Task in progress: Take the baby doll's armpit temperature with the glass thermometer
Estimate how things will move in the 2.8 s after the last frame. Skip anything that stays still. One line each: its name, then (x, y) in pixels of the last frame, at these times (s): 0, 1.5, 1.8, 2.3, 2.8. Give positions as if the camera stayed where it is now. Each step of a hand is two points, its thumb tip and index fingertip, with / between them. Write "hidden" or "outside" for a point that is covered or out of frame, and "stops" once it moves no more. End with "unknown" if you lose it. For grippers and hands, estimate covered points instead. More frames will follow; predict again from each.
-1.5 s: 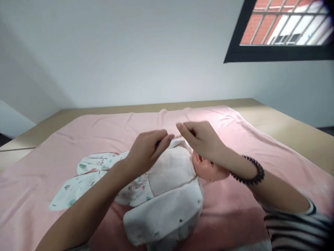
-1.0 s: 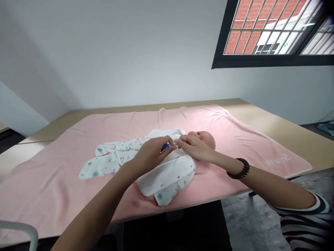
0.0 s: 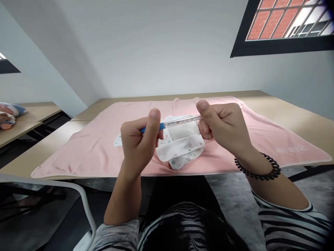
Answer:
glass thermometer with blue end: (175, 123) (208, 118) (205, 115) stops
white patterned baby jacket: (181, 142) (181, 141) (181, 139) (180, 135) (180, 134)
left hand: (157, 113)/(160, 141) (171, 118)/(167, 117) (169, 117)/(165, 110) (167, 113)/(167, 109) (165, 112)/(165, 113)
right hand: (199, 103)/(206, 133) (212, 115)/(215, 117) (201, 112)/(198, 114) (195, 111)/(192, 112) (198, 114)/(191, 118)

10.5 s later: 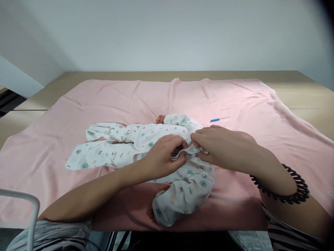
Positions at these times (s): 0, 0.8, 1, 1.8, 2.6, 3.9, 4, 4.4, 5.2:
left hand: (182, 154)/(185, 152) (178, 156)/(179, 158) (172, 148)/(173, 153) (175, 156)/(173, 155) (173, 153)/(170, 154) (169, 152)/(172, 155) (169, 153)/(173, 156) (172, 155)/(171, 160) (172, 158)/(168, 159)
right hand: (205, 149)/(207, 152) (187, 152)/(188, 152) (189, 153)/(189, 157) (184, 149)/(192, 156) (184, 148)/(188, 155) (187, 146)/(193, 154) stops

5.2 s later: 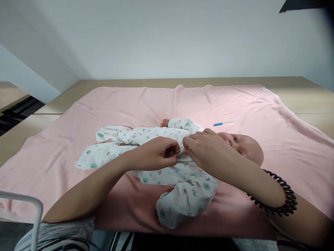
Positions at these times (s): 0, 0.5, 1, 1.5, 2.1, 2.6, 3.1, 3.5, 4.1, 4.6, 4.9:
white patterned baby jacket: (178, 164) (179, 165) (175, 164) (173, 164) (173, 164) (175, 165) (171, 163) (171, 164) (171, 164) (176, 159) (177, 160)
left hand: (176, 159)/(172, 160) (176, 156)/(167, 158) (160, 152)/(156, 157) (160, 155)/(157, 154) (158, 152)/(160, 156) (157, 153)/(159, 160) (157, 154)/(156, 157) (156, 156)/(157, 159) (146, 156)/(138, 156) (140, 145)/(135, 147) (165, 157)/(172, 130)
right hand: (190, 148)/(195, 154) (190, 152)/(186, 158) (175, 158)/(171, 158) (176, 154)/(169, 153) (177, 155)/(173, 155) (179, 154)/(175, 156) (179, 154)/(176, 155) (180, 154)/(175, 154) (178, 153)/(175, 152) (193, 148)/(196, 150) (203, 151)/(207, 152)

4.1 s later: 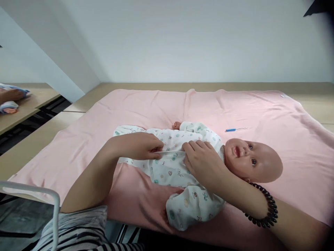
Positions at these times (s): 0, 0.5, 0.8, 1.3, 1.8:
white patterned baby jacket: (182, 166) (186, 161) stops
left hand: (160, 155)/(152, 154) (154, 144)/(149, 145) (177, 157)/(184, 132) (168, 154)/(176, 130) (175, 126)/(175, 122)
right hand: (189, 155)/(186, 154) (205, 152)/(208, 153) (215, 156)/(219, 156) (239, 139)/(245, 144) (234, 128)/(238, 129)

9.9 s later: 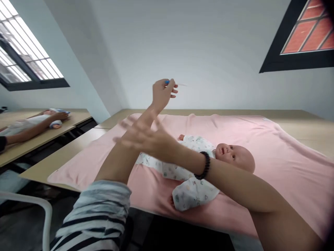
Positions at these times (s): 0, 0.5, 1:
glass thermometer with blue end: (175, 84) (173, 94) (200, 81)
left hand: (175, 77)/(176, 88) (173, 91)/(173, 98) (193, 80)/(196, 93)
right hand: (142, 143)/(113, 160) outside (152, 179)/(151, 173)

